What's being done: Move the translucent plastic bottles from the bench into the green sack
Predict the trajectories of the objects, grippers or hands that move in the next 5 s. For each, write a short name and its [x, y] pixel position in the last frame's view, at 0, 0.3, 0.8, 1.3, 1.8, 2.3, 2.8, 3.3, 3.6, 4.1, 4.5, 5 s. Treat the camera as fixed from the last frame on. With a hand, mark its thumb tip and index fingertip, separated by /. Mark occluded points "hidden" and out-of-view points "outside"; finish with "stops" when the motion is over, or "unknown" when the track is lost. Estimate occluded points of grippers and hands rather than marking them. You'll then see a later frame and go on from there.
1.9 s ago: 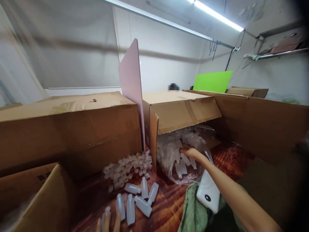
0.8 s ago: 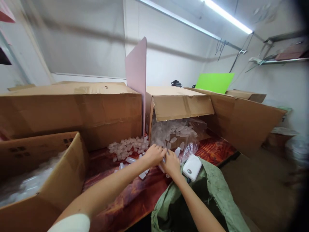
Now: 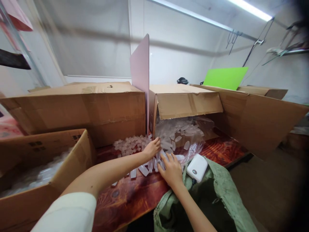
bunch of translucent plastic bottles: hidden hidden hidden hidden hidden hidden hidden hidden hidden hidden [120, 190] [103, 209]
handful of translucent plastic bottles: [160, 161] [153, 161] [144, 158] [146, 162] [140, 162] [138, 161] [138, 161] [139, 163] stops
translucent plastic bottle: hidden hidden hidden hidden hidden hidden [156, 168] [156, 171] [155, 175] stops
translucent plastic bottle: hidden hidden hidden hidden hidden hidden hidden hidden [134, 189] [135, 194] [139, 190] [106, 199]
left hand: [157, 153]/[160, 149] [162, 149]/[164, 146] [152, 170]/[153, 157] [147, 178]/[149, 169] [148, 181]/[148, 168] [148, 177]/[148, 164] [145, 178]/[143, 166] [141, 185]/[141, 173] [132, 195]/[130, 182] [124, 200]/[124, 199] [123, 190]/[125, 189] [105, 188]/[107, 199]
right hand: [160, 164]/[161, 155] [151, 164]/[153, 156] unknown

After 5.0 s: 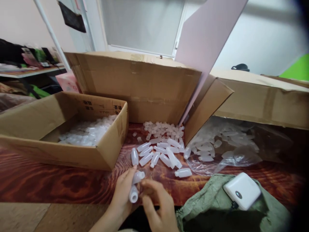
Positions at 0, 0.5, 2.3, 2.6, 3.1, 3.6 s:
bunch of translucent plastic bottles: [136, 186] [121, 183] [141, 185] [134, 193] [118, 198] [120, 202]
translucent plastic bottle: [135, 157] [135, 157] [135, 157] [135, 157] [133, 155] [137, 162]
translucent plastic bottle: [138, 177] [124, 175] [139, 180] [135, 187] [114, 192] [117, 195]
left hand: [140, 167]/[138, 176] [124, 163]/[125, 175] [144, 170]/[147, 172] [139, 172]/[143, 175] [120, 176]/[125, 182] [122, 177]/[129, 182]
right hand: [147, 192]/[145, 181] [144, 157]/[138, 146] [150, 177]/[146, 170] [141, 181]/[140, 164] [128, 163]/[126, 156] [131, 157]/[133, 150]

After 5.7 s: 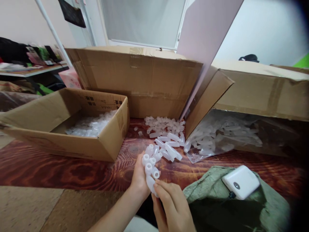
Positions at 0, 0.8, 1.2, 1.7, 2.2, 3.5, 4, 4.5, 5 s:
bunch of translucent plastic bottles: [151, 169] [149, 166] [135, 162] [131, 167] [131, 166] hidden [192, 200] [206, 211] [204, 213]
handful of small translucent caps: hidden hidden hidden [171, 123] [168, 124] [180, 163] [214, 202] outside hidden
left hand: [147, 151]/[150, 157] [144, 148]/[149, 157] [132, 148]/[134, 151] [129, 153]/[132, 154] [131, 152]/[133, 153] unknown
right hand: [159, 195]/[154, 188] [151, 188]/[148, 178] [156, 180]/[153, 171] [163, 122]/[166, 117] [163, 121]/[165, 118] [172, 162]/[170, 154] [227, 216]/[217, 199] outside/[238, 222] outside/[241, 230]

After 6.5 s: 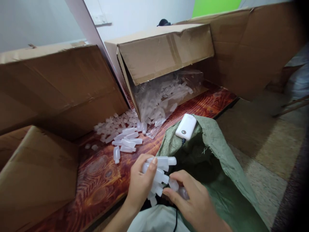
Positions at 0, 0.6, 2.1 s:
bunch of translucent plastic bottles: [157, 175] [159, 176] [169, 183]
handful of small translucent caps: [179, 189] [172, 184] [191, 197]
left hand: [155, 159]/[156, 164] [155, 160]/[157, 166] [166, 168]/[167, 171]
right hand: [168, 187]/[169, 179] [172, 188]/[170, 184] [178, 186]/[177, 196]

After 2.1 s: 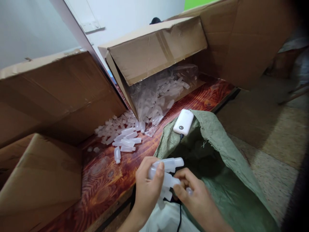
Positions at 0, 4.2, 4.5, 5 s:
bunch of translucent plastic bottles: [165, 177] [80, 208] [83, 207] [99, 191]
handful of small translucent caps: [187, 190] [91, 154] [92, 168] [110, 180]
left hand: [162, 164]/[163, 167] [66, 197]/[81, 188] [64, 197]/[86, 181] [83, 184]/[96, 182]
right hand: [173, 180]/[175, 189] [84, 148]/[90, 150] [89, 166]/[95, 168] [109, 204]/[101, 201]

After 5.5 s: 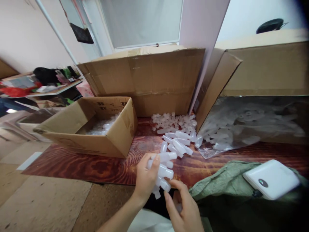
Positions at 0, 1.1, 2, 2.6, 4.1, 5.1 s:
bunch of translucent plastic bottles: [162, 171] [186, 182] [202, 185] [203, 185] [210, 195] [222, 202]
handful of small translucent caps: [178, 201] [200, 219] [216, 231] [215, 230] hidden hidden
left hand: [158, 156]/[160, 160] [184, 170]/[186, 169] [197, 172]/[199, 171] [197, 173]/[200, 172] [207, 177]/[207, 180] [217, 182]/[216, 186]
right hand: [168, 193]/[167, 185] [187, 202]/[183, 197] [200, 208]/[199, 203] [202, 206]/[194, 207] [218, 216]/outside [222, 229]/[218, 228]

